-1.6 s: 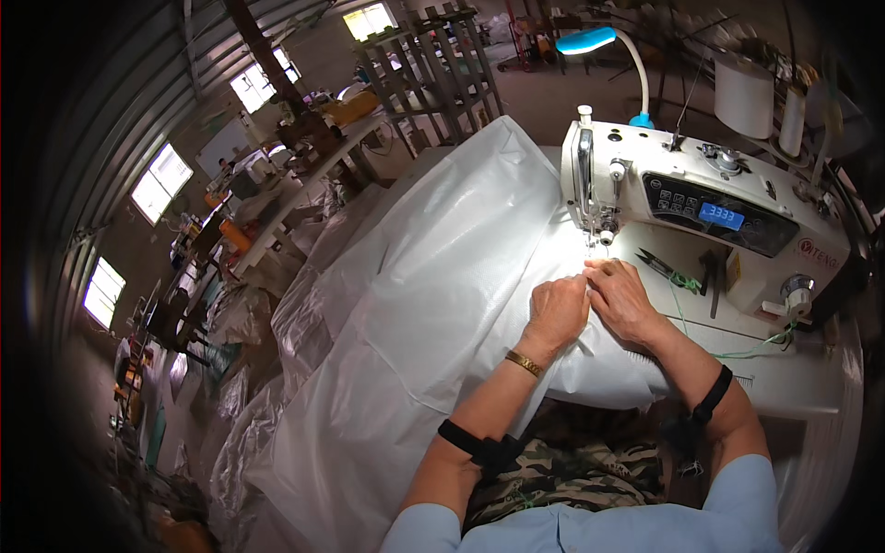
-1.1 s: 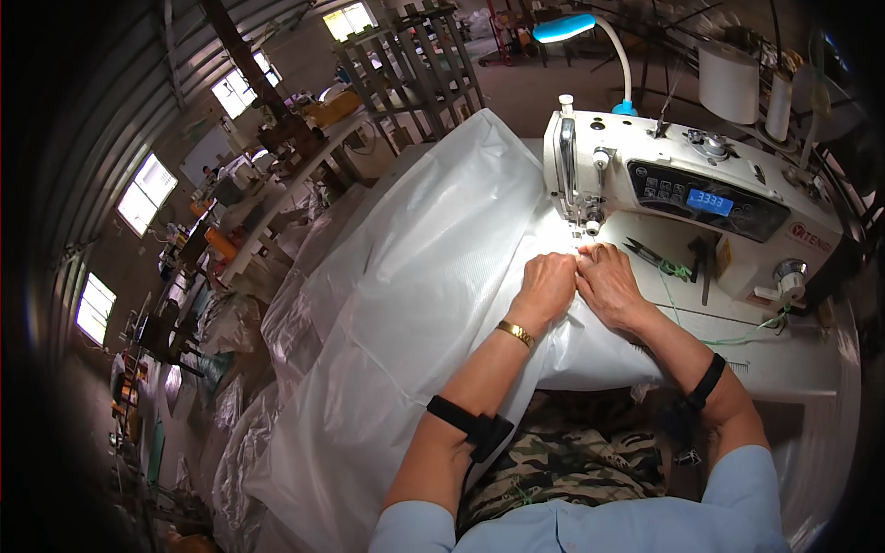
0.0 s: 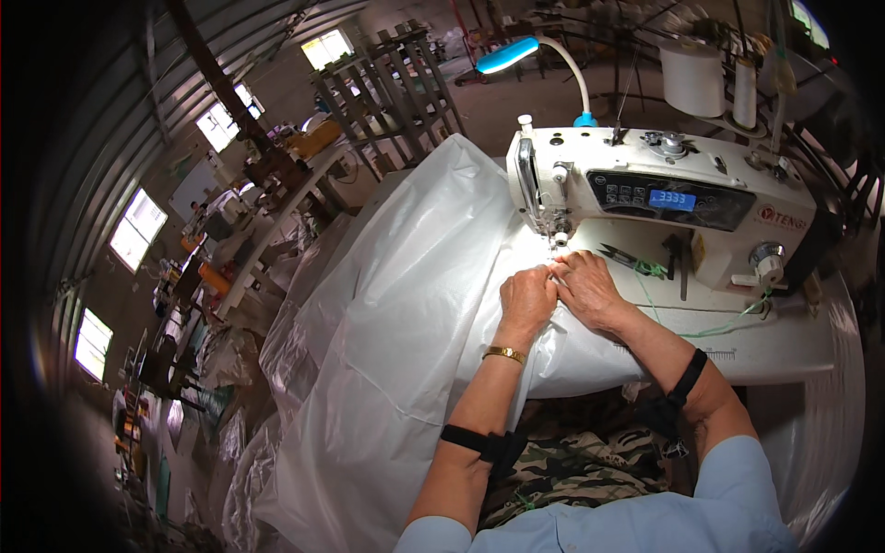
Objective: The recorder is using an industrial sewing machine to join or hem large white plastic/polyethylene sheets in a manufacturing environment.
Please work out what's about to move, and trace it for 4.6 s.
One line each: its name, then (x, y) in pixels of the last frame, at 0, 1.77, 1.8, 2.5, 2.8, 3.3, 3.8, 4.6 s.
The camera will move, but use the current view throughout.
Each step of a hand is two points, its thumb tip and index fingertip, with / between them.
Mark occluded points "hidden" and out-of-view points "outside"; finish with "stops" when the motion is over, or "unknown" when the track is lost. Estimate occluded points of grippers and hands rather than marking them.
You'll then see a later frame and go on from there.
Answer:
large white woven plastic bag: (394, 332) (402, 341) (400, 341) (430, 387) (433, 382) (419, 401) (417, 389) (428, 395)
left hand: (547, 280)/(548, 279) (553, 275)/(547, 272) (554, 273)/(547, 271) (491, 478)/(480, 464) (474, 482)/(475, 479) (353, 496)/(365, 473) (346, 491)/(355, 477) (503, 464)/(496, 460)
right hand: (559, 286)/(555, 267) (558, 282)/(554, 265) (558, 281)/(555, 264) (568, 276)/(569, 250) (571, 273)/(573, 248) (578, 301)/(574, 308) (471, 414)/(455, 423) (490, 517)/(493, 505)

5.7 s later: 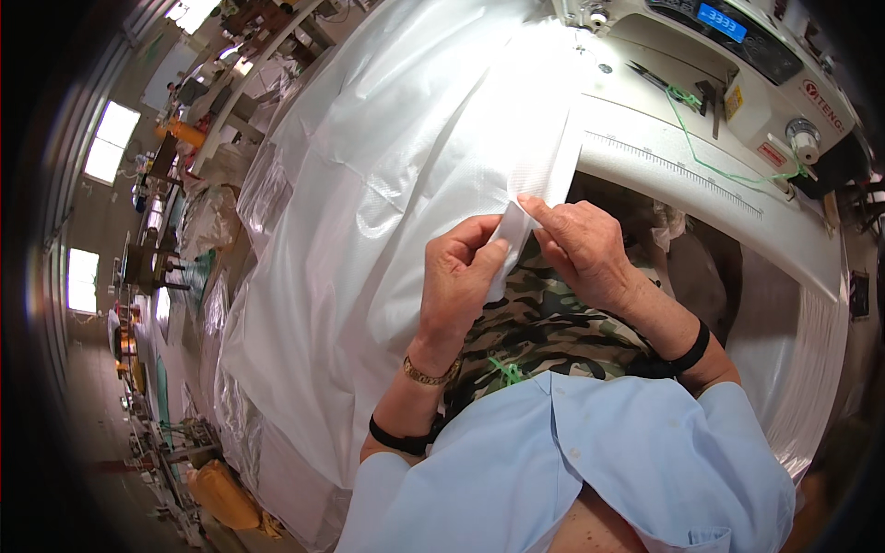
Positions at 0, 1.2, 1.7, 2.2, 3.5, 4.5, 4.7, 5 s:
large white woven plastic bag: (380, 207) (483, 48) (405, 175) (380, 163) (377, 127) (398, 161) (402, 162) (398, 185)
left hand: (502, 237)/(518, 226) (532, 95)/(509, 98) (530, 264)/(525, 267) (524, 257)/(527, 247) (442, 213)/(443, 204) (509, 258)/(514, 249) (513, 261)/(521, 251) (543, 280)/(537, 269)
right hand: (545, 235)/(520, 195) (385, 108)/(427, 81) (478, 218)/(491, 187) (483, 175)/(499, 143) (472, 193)/(468, 180) (544, 249)/(532, 223) (537, 245)/(531, 236) (548, 245)/(544, 236)

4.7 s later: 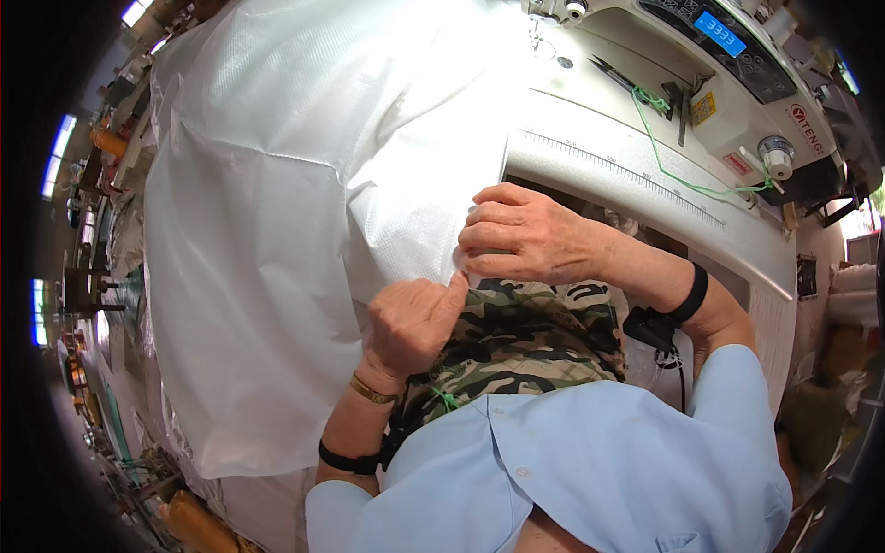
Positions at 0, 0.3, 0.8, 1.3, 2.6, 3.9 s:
large white woven plastic bag: (318, 180) (314, 208) (313, 253) (314, 267) (301, 262) (307, 268)
left hand: (453, 289)/(462, 279) (490, 313)/(483, 304) (432, 276)/(479, 268) (470, 267)/(489, 269) (450, 263)/(454, 291) (452, 260)/(459, 257)
right hand: (480, 271)/(473, 261) (492, 268)/(487, 260) (506, 265)/(495, 257) (501, 261)/(490, 251) (487, 260)/(485, 260) (487, 258)/(487, 258)

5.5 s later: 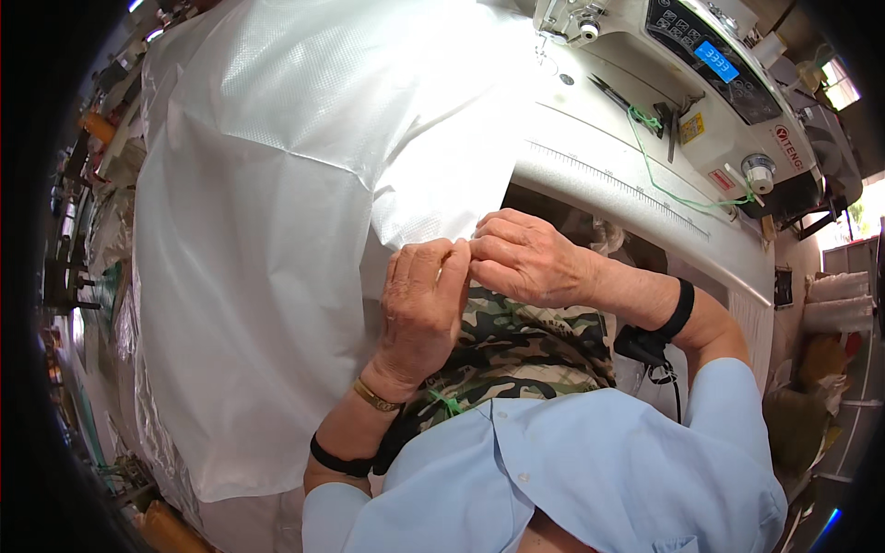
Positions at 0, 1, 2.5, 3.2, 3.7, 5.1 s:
large white woven plastic bag: (318, 187) (322, 179) (322, 178) (326, 187) (328, 178) (323, 126)
left hand: (463, 276)/(466, 243) (471, 298)/(468, 291) (439, 249)/(444, 244) (476, 281)/(478, 283) (478, 245)/(476, 249) (519, 108)/(526, 111)
right hand: (482, 274)/(494, 269) (482, 225)/(491, 218) (496, 150)/(515, 122) (510, 114)/(535, 100) (510, 107)/(531, 84) (522, 96)/(520, 81)

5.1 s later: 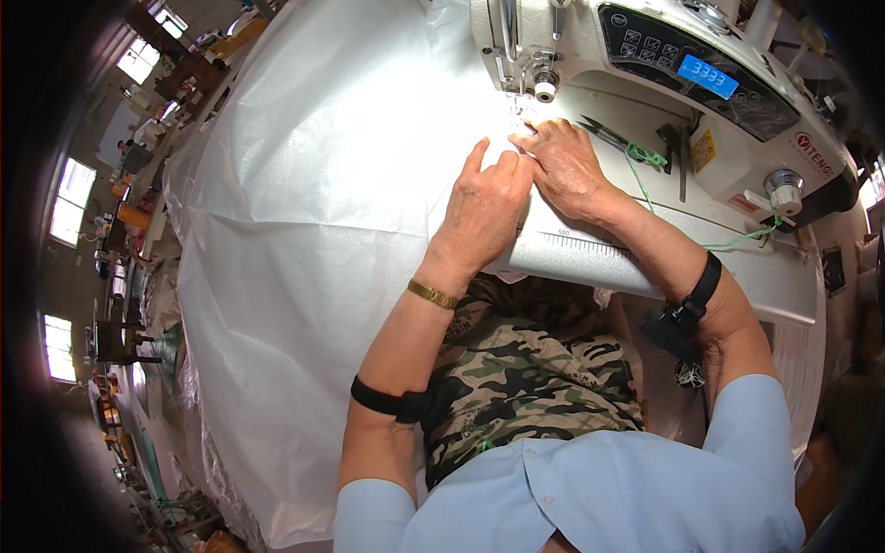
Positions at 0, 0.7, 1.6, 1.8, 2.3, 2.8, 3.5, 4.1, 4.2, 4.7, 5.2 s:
large white woven plastic bag: (332, 235) (332, 227) (338, 222) (337, 220) (345, 229) (341, 230) (334, 228) (333, 214) (332, 217) (330, 226) (316, 239)
left hand: (510, 180)/(517, 182) (507, 182)/(507, 182) (498, 190)/(495, 203) (498, 191)/(496, 204) (492, 232)/(502, 221) (500, 209)/(499, 209) (506, 151)/(500, 155) (503, 154)/(499, 154) (502, 156)/(497, 159) (500, 173)/(499, 170) (499, 132)/(498, 132)
right hand: (515, 158)/(512, 138) (519, 167)/(514, 165) (513, 167)/(502, 164) (513, 173)/(504, 169) (520, 181)/(514, 179) (525, 174)/(520, 164) (529, 156)/(527, 143) (536, 102)/(533, 101) (535, 102)/(530, 100) (535, 104)/(534, 108) (542, 131)/(546, 131)

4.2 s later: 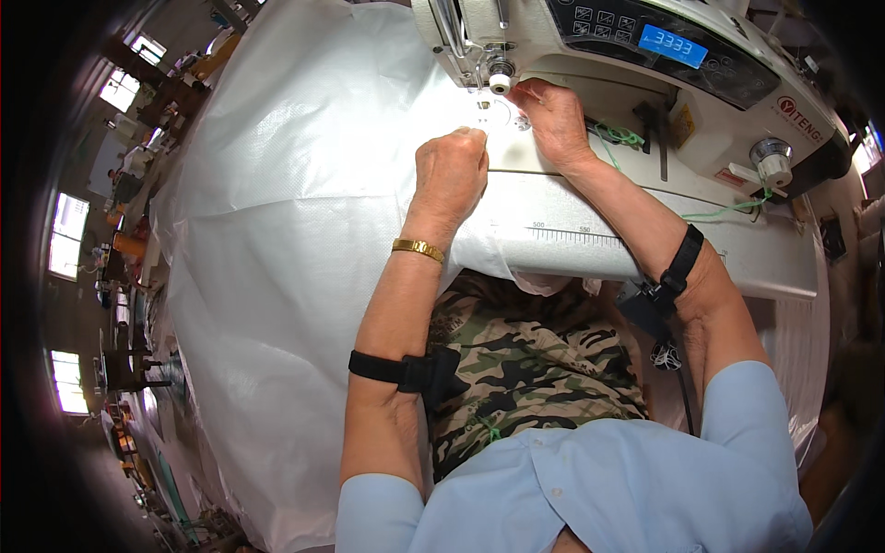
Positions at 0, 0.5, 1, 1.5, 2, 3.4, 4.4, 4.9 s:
large white woven plastic bag: (315, 228) (314, 237) (304, 250) (307, 254) (298, 258) (300, 263) (331, 274) (294, 291)
black thread snips with green string: (592, 126) (592, 126) (592, 126) (573, 120) (567, 124) (489, 138) (529, 154) (552, 165)
left hand: (477, 150)/(473, 154) (476, 168)/(476, 165) (473, 127)/(473, 127) (438, 122)/(436, 121) (425, 145)/(416, 120) (434, 145)/(422, 115) (291, 454)/(284, 448) (392, 348)/(394, 331)
right hand: (504, 93)/(501, 91) (505, 95)/(506, 99) (514, 122)/(519, 121) (580, 138)/(592, 120) (570, 140)/(582, 124) (504, 148)/(508, 130) (381, 141)/(391, 85) (460, 370)/(434, 362)

